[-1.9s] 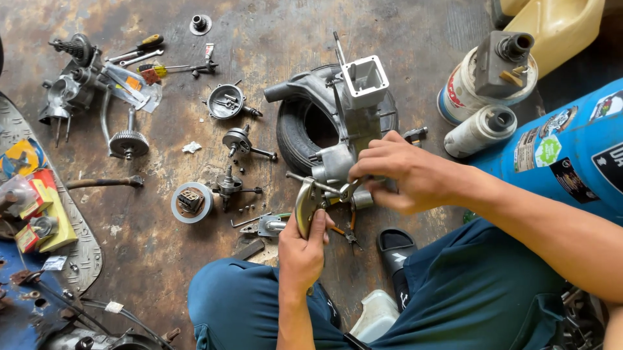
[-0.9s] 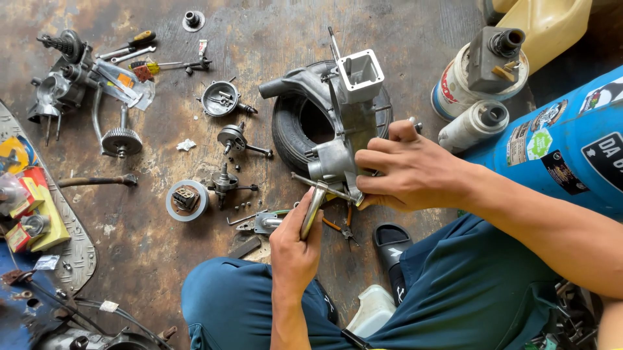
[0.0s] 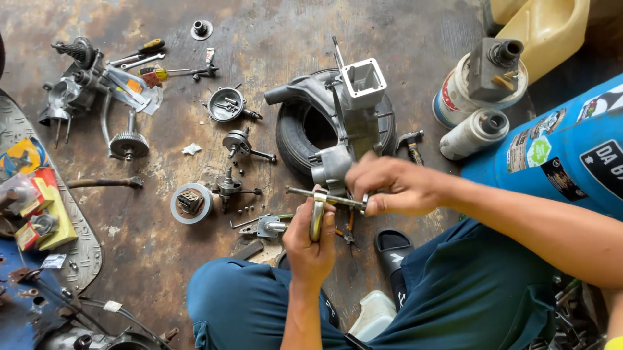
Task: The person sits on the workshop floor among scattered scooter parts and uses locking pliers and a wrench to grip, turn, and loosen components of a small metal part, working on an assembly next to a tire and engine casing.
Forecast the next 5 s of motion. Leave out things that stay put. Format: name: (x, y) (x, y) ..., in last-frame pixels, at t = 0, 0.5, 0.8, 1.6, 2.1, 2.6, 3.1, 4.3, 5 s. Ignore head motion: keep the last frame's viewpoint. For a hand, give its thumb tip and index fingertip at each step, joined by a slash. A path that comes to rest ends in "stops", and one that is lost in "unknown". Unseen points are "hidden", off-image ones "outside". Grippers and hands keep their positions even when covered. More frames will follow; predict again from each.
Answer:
locking pliers: (317, 216) (323, 207) (317, 205) (309, 205) (307, 205) (310, 206) (315, 210) (308, 227) (318, 210)
threaded metal stud with nut: (326, 197) (331, 180) (321, 178) (317, 180) (310, 182) (315, 182) (325, 188) (307, 212) (324, 189)
silver wrench: (369, 194) (392, 148) (387, 152) (348, 193) (353, 206) (349, 189) (387, 159) (338, 229) (375, 172)
left hand: (332, 216)/(318, 191) (331, 214)/(323, 186) (326, 211)/(314, 185) (326, 208)/(333, 207) (326, 209)/(331, 210) (324, 205)/(335, 211) (323, 211)/(318, 189) (323, 219)/(310, 190) (329, 209)/(318, 183)
right hand: (363, 215)/(377, 208) (378, 187)/(363, 176) (375, 175)/(355, 168) (352, 194)/(349, 199) (339, 195)/(336, 205) (348, 186)/(337, 194) (358, 198)/(359, 194) (340, 224)/(335, 242) (357, 198)/(358, 204)

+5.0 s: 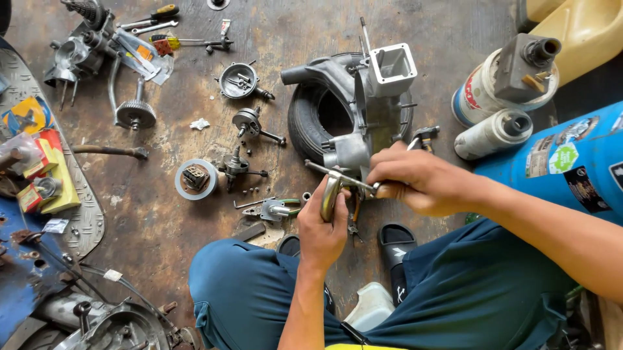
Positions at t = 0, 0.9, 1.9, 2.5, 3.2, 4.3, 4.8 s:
locking pliers: (330, 197) (330, 195) (335, 199) (332, 199) (338, 191) (344, 191) (347, 196)
silver wrench: (397, 163) (440, 133) (411, 152) (418, 148) (423, 144) (418, 144) (422, 153)
left hand: (341, 198)/(333, 170) (336, 199)/(331, 173) (341, 198)/(343, 179) (337, 201)/(335, 174) (337, 200)/(337, 168) (340, 206)/(333, 170) (337, 203)/(331, 165)
right hand: (376, 188)/(376, 194) (388, 148)/(388, 154) (376, 183)/(385, 185) (372, 182)/(381, 181) (383, 171)/(385, 178) (384, 167)/(384, 164) (380, 174)/(373, 155)

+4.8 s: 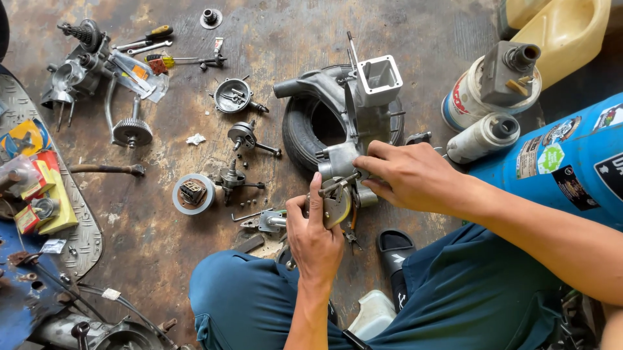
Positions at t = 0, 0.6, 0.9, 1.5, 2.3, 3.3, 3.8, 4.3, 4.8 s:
locking pliers: (337, 204) (337, 203) (322, 204) (317, 207) (334, 208) (317, 202) (332, 210) stops
threaded metal stud with nut: (340, 184) (338, 183) (318, 181) (310, 181) (339, 180) (316, 181) (337, 187) stops
silver wrench: (409, 157) (390, 192) (363, 175) (350, 182) (372, 189) (361, 199) (395, 154) (401, 154) (403, 154)
left hand: (328, 211)/(319, 174) (337, 212)/(312, 175) (336, 202)/(303, 168) (335, 204)/(348, 199) (344, 210)/(358, 206) (329, 199)/(309, 178) (343, 212)/(348, 193) (338, 211)/(336, 185) (334, 210)/(333, 184)
right hand: (368, 180)/(361, 161) (365, 169)/(355, 167) (363, 172)/(351, 169) (345, 195)/(331, 173) (365, 185)/(348, 184) (359, 175)/(335, 171) (362, 216)/(367, 200) (363, 213)/(385, 201) (365, 199)/(378, 196)

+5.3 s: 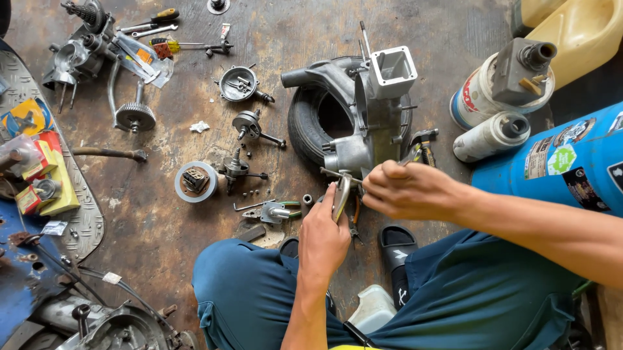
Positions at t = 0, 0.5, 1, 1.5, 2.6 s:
locking pliers: (341, 199) (334, 212) (336, 209) (338, 203) (331, 209)
threaded metal stud with nut: (343, 176) (339, 197) (347, 193) (349, 182) (344, 194)
silver wrench: (401, 161) (379, 209) (422, 158) (424, 163) (401, 170)
left hand: (339, 212)/(334, 184) (350, 204)/(343, 171) (342, 205)/(337, 170) (338, 210)/(337, 176) (342, 202)/(341, 175)
right hand: (379, 180)/(378, 190) (382, 208)/(374, 215) (384, 194)/(389, 195) (372, 199)/(389, 198) (377, 206)/(384, 210)

